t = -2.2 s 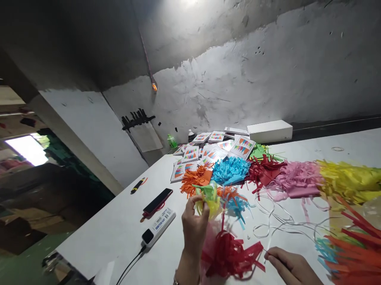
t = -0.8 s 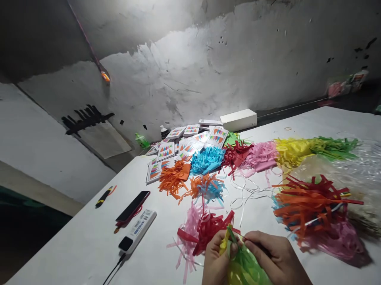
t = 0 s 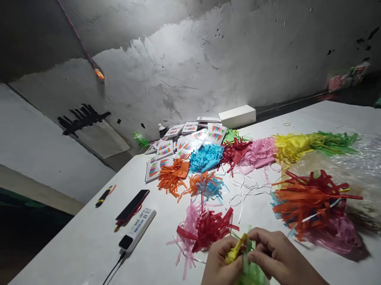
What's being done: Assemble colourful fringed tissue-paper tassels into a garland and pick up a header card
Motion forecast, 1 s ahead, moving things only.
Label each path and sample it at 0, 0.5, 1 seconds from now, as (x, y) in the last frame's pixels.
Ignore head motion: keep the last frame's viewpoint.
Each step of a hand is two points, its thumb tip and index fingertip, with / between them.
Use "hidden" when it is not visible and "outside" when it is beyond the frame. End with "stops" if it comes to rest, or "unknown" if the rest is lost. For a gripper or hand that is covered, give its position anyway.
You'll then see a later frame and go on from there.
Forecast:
left hand: (249, 255)/(247, 261) (232, 237)/(237, 243) (238, 243)/(236, 240)
right hand: (246, 253)/(244, 255) (250, 248)/(252, 261) unknown

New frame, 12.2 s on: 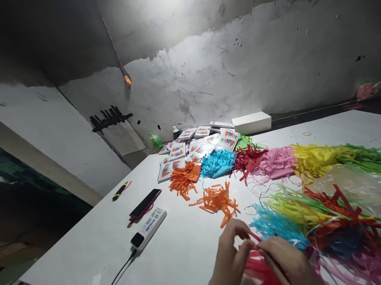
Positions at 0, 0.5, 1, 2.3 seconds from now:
red paper tassel: (260, 263) (265, 268) (276, 278) (276, 278)
orange paper tassel: (218, 200) (226, 201) (251, 237) outside
left hand: (243, 230)/(246, 232) (221, 190)/(221, 190) (243, 239)/(242, 234) (248, 272)/(254, 274)

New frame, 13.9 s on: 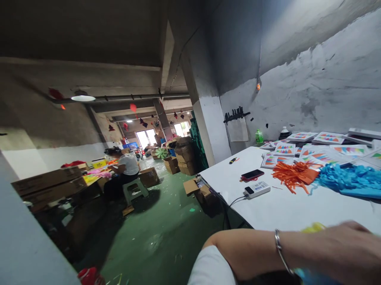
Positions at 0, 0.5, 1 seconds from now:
multicoloured tassel garland: hidden (282, 229) outside

